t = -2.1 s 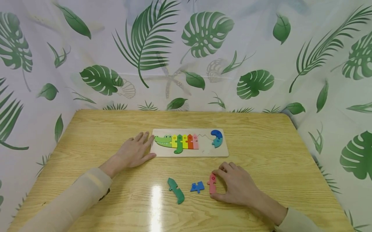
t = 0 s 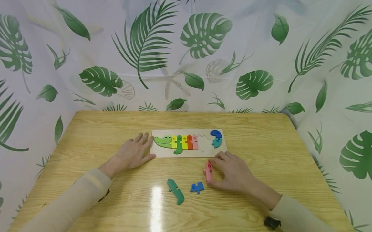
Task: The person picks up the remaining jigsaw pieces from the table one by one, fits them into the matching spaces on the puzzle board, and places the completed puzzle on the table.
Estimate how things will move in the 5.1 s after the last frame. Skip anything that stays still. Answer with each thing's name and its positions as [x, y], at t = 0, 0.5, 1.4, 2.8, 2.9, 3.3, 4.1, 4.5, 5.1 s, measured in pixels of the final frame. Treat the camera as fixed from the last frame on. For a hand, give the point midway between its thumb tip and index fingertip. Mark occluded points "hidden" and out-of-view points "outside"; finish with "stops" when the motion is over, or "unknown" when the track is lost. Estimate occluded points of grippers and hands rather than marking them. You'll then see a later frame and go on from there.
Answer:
dark pink puzzle piece: [209, 172] [208, 167] [207, 158] [204, 146] [204, 145] [204, 144] [202, 142] stops
right hand: [211, 167] [210, 161] [210, 154] [208, 143] [208, 142] [207, 141] [205, 139] stops

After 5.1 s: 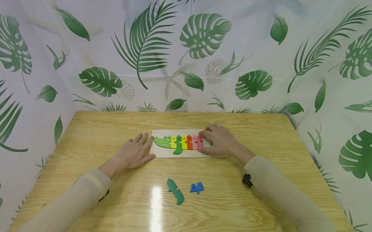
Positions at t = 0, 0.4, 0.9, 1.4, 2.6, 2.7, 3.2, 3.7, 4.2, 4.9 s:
right hand: [204, 140] [204, 140] [203, 140] [203, 140] [203, 140] [203, 140] [204, 139] [203, 140] [199, 145] [194, 156]

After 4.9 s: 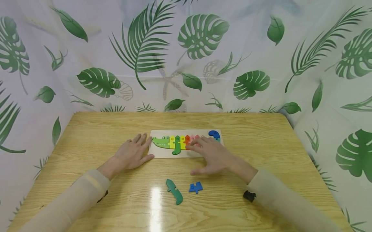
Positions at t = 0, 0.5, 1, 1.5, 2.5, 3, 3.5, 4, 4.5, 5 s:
right hand: [193, 156] [189, 163] [184, 171] [181, 177] [177, 183] [177, 185] [178, 185] [178, 185] [179, 184] [182, 181]

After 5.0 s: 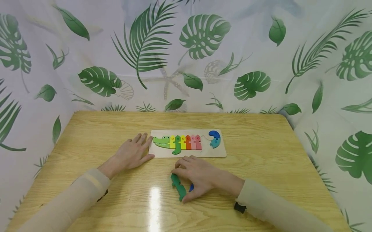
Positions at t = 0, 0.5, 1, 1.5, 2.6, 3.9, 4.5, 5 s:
dark green leg puzzle piece: [178, 187] [183, 181] [187, 174] [190, 167] [197, 152] [204, 144] stops
right hand: [182, 180] [186, 175] [189, 168] [193, 162] [200, 149] [207, 142] stops

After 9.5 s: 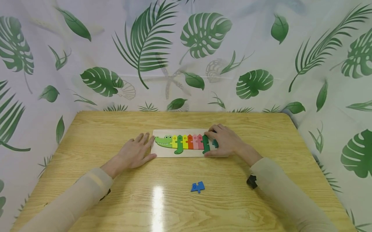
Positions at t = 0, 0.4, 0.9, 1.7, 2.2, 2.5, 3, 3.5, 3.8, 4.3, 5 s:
right hand: [208, 142] [209, 142] [208, 146] [207, 156] [206, 164] [205, 171] [204, 178] [204, 181] stops

